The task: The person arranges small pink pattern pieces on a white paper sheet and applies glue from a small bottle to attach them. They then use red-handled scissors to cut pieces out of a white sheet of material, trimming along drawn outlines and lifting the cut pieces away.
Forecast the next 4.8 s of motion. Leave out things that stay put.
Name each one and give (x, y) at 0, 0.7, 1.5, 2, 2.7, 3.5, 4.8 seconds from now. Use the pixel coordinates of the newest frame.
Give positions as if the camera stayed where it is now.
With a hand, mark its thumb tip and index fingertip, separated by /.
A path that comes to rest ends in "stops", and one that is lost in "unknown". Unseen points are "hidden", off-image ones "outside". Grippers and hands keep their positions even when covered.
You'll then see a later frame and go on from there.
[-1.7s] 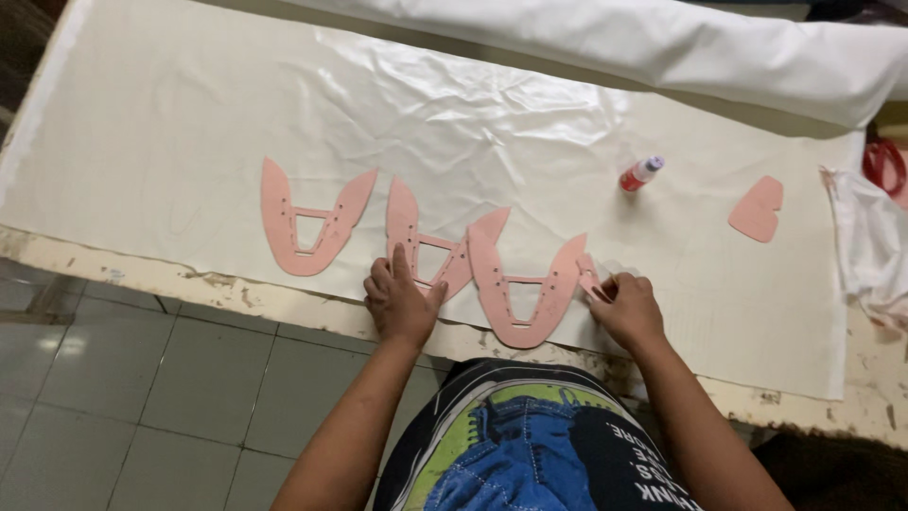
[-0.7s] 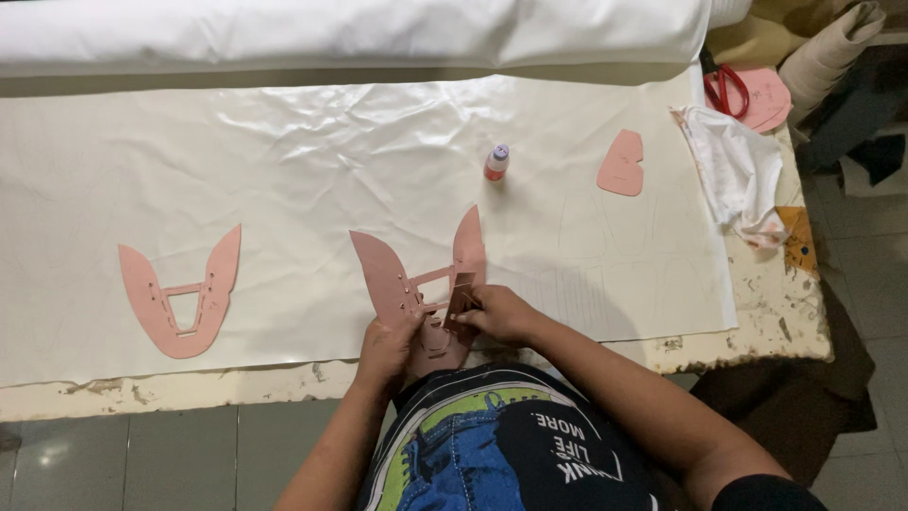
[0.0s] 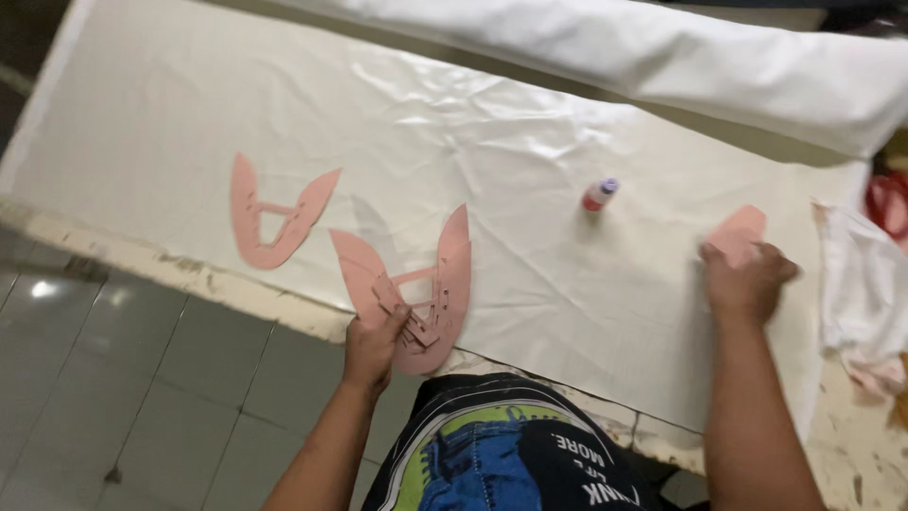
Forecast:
pink U-shaped pattern piece: (277, 221) (301, 219) (188, 276) outside outside outside hidden
pink U-shaped pattern piece: (411, 291) (304, 221) (185, 279) outside outside outside hidden
pink U-shaped pattern piece: (413, 298) (322, 226) (222, 281) (20, 330) outside outside hidden
small pink pattern strips: (403, 312) (285, 225) (141, 294) outside outside hidden hidden
pink tongue-shaped pattern piece: (738, 234) (650, 288) (179, 298) outside outside outside hidden
left hand: (405, 307)/(406, 300) (285, 215)/(255, 207) (151, 293)/(160, 272) outside outside outside outside
right hand: (699, 240)/(764, 239) (597, 269)/(618, 279) (225, 290)/(227, 276) (1, 302)/(20, 272) outside outside outside/(39, 187)

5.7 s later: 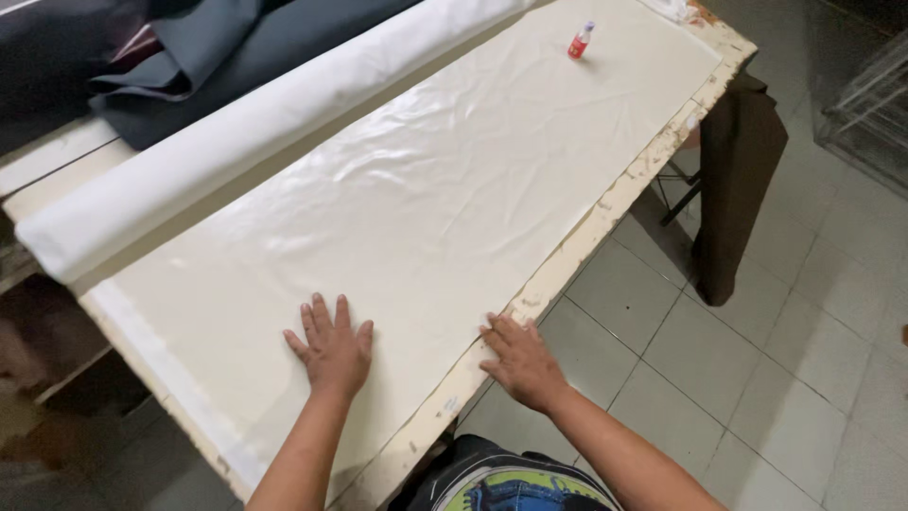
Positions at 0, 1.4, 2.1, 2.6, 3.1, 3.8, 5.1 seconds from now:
red-handled scissors: hidden outside outside outside outside (695, 35) (689, 33)
large white sheet of material: (411, 220) (411, 220) (411, 220) (411, 220) (411, 220) (604, 92) (612, 89)
stained white rag: hidden outside outside (646, 14) (603, 9) stops
left hand: (374, 312)/(340, 278) (568, 165)/(542, 149) (674, 130)/(657, 128) (678, 107)/(669, 108) (686, 74)/(674, 77) (689, 66)/(680, 73) (688, 57)/(685, 60)
right hand: (473, 361)/(475, 319) (711, 97)/(703, 96) outside outside outside (698, 46)/(689, 59) (693, 45)/(682, 54)

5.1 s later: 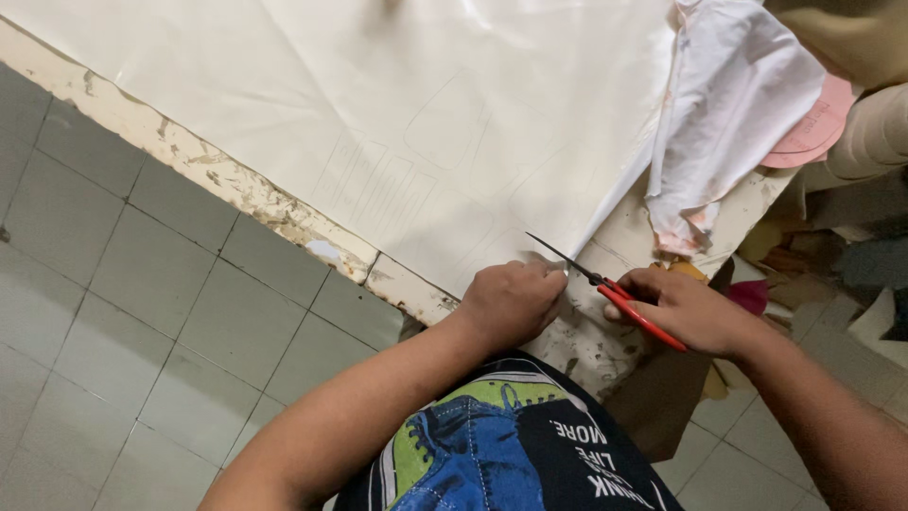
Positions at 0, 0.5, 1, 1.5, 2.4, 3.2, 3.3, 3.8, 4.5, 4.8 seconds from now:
red-handled scissors: (607, 290) (612, 294) (590, 274) (571, 258) (545, 241) (495, 213) (489, 210) (463, 192) (416, 158) (416, 156)
large white sheet of material: (397, 121) (407, 132) (408, 132) (413, 130) (419, 126) (416, 118) (413, 116) (414, 105) stops
left hand: (558, 296)/(549, 291) (556, 301)/(546, 296) (558, 305)/(547, 298) (552, 310)/(548, 302) (539, 322)/(532, 316) (524, 334)/(530, 326) (524, 334)/(527, 327) (525, 343)/(521, 338) (529, 349)/(525, 344) (536, 347)/(536, 341)
right hand: (602, 311)/(617, 306) (614, 316)/(620, 310) (596, 295)/(600, 291) (579, 272)/(583, 274) (553, 260)/(559, 256) (503, 234)/(523, 232) (497, 232)/(520, 230) (471, 214)/(499, 214) (424, 180)/(456, 178) (425, 177)/(458, 178)

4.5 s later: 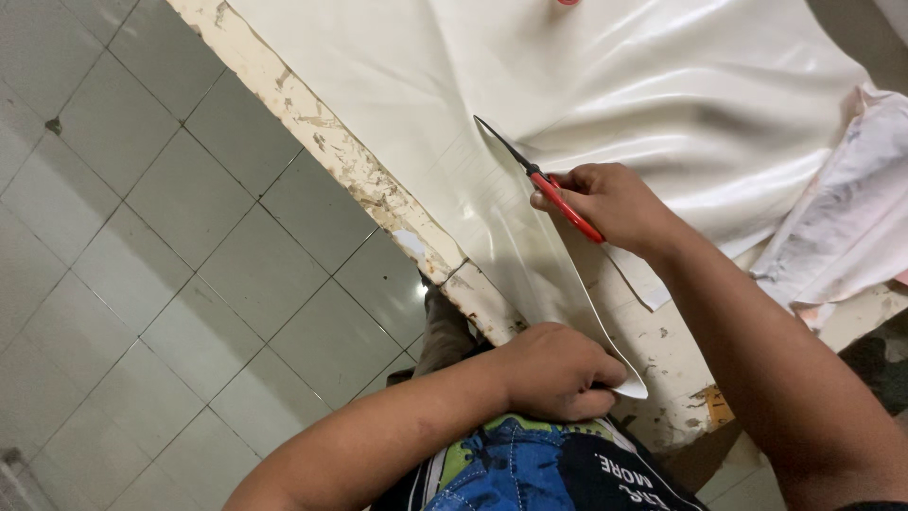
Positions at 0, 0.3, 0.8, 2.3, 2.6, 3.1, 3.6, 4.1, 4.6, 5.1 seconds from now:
red-handled scissors: (539, 179) (540, 176) (612, 257) (386, 239) (383, 242) (400, 229) (415, 212) (425, 200) (422, 200) (425, 285)
large white sheet of material: (553, 121) (552, 120) (504, 84) outside outside outside outside outside outside outside
left hand: (605, 403)/(599, 395) (609, 401)/(606, 392) (460, 243)/(456, 235) (409, 189)/(401, 204) (409, 189)/(401, 205) (406, 190)/(401, 205) (403, 188)/(403, 206) (402, 187)/(396, 208) (402, 187)/(397, 206) (430, 209)/(451, 161)
right hand: (535, 201)/(557, 202) (535, 197)/(559, 203) (598, 284)/(614, 283) (367, 240)/(360, 242) (364, 247)/(359, 246) (383, 231)/(374, 238) (397, 213)/(389, 218) (408, 200)/(394, 209) (404, 199)/(389, 213) (398, 289)/(414, 292)

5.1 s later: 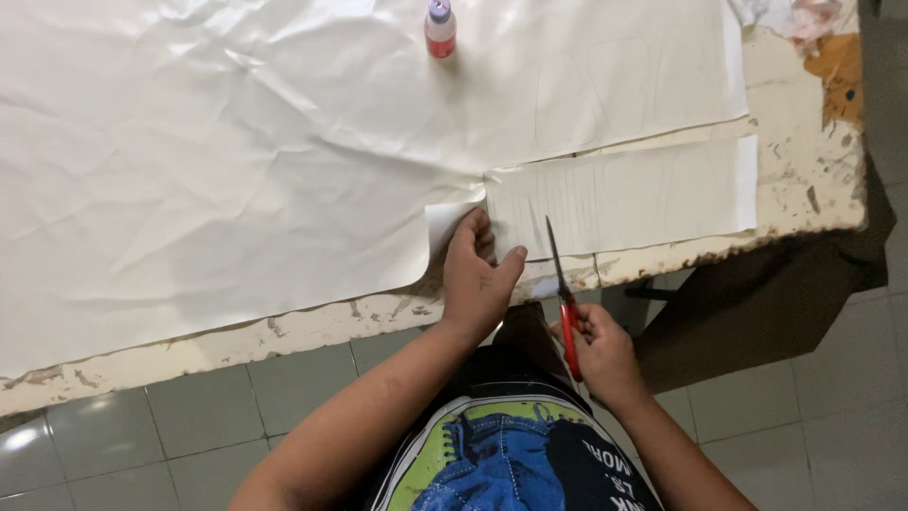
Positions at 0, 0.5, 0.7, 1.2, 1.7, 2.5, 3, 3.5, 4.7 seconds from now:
red-handled scissors: (565, 301) (596, 209) (576, 177) (558, 146) (555, 141) (548, 157) (321, 281) (75, 264) (31, 460)
rectangular piece of white material: (624, 197) (635, 188) (640, 199) (609, 221) (607, 213) (594, 241) (346, 337) (186, 302) (72, 208)
left hand: (522, 252)/(486, 215) (527, 221)/(506, 217) (514, 233)/(497, 227) (505, 249)/(466, 187) (501, 250)/(468, 180) (508, 297)/(509, 246) (248, 421)/(249, 405) outside/(2, 478) outside
right hand: (556, 325)/(563, 315) (604, 244)/(616, 193) (592, 202)/(600, 170) (572, 148)/(580, 157) (568, 141)/(577, 143) (560, 199)/(533, 173) (336, 303)/(316, 269) (102, 281)/(81, 245) (3, 473)/(48, 457)

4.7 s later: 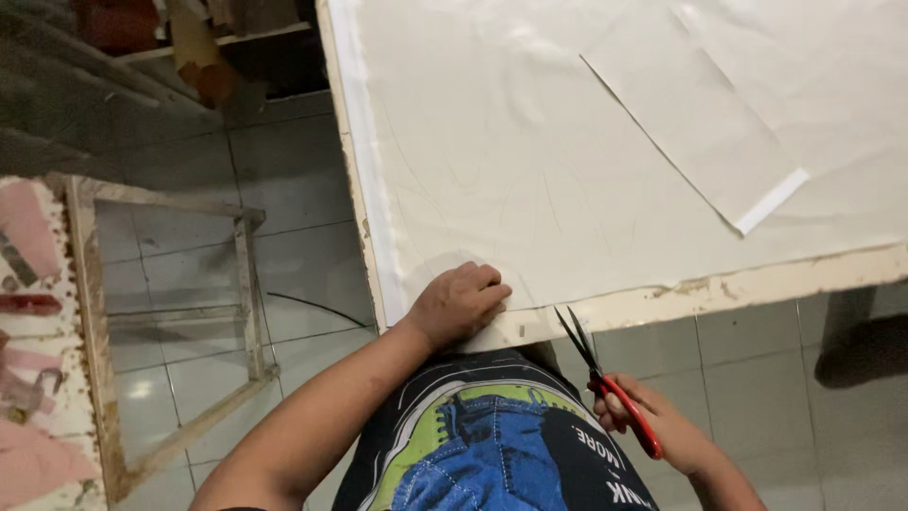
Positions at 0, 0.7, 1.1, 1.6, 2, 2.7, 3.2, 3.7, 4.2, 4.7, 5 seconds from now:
red-handled scissors: (604, 383) (539, 347) (543, 336) (547, 309) (546, 299) (543, 282) (547, 269) (541, 213) (535, 192) (534, 176) (534, 173)
large white sheet of material: (610, 149) (583, 180) (585, 173) (586, 167) (581, 160) (571, 136) (562, 123) (570, 114) (573, 101) (565, 96) (564, 92)
left hand: (501, 310)/(505, 295) (520, 329)/(512, 318) (522, 322)/(517, 315) (512, 312)/(515, 309) (499, 315)/(501, 313) (485, 319)/(489, 317) (482, 319)/(484, 319) (479, 320)/(481, 321) (473, 319)/(474, 321) (467, 322)/(466, 324) (466, 322)/(464, 325)
right hand: (607, 391)/(592, 385) (531, 360)/(523, 363) (535, 348)/(529, 359) (542, 321)/(534, 333) (540, 315)/(533, 319) (538, 299)/(532, 298) (543, 286)/(536, 285) (539, 229)/(529, 238) (532, 207)/(523, 219) (529, 189)/(521, 205) (531, 187)/(524, 202)

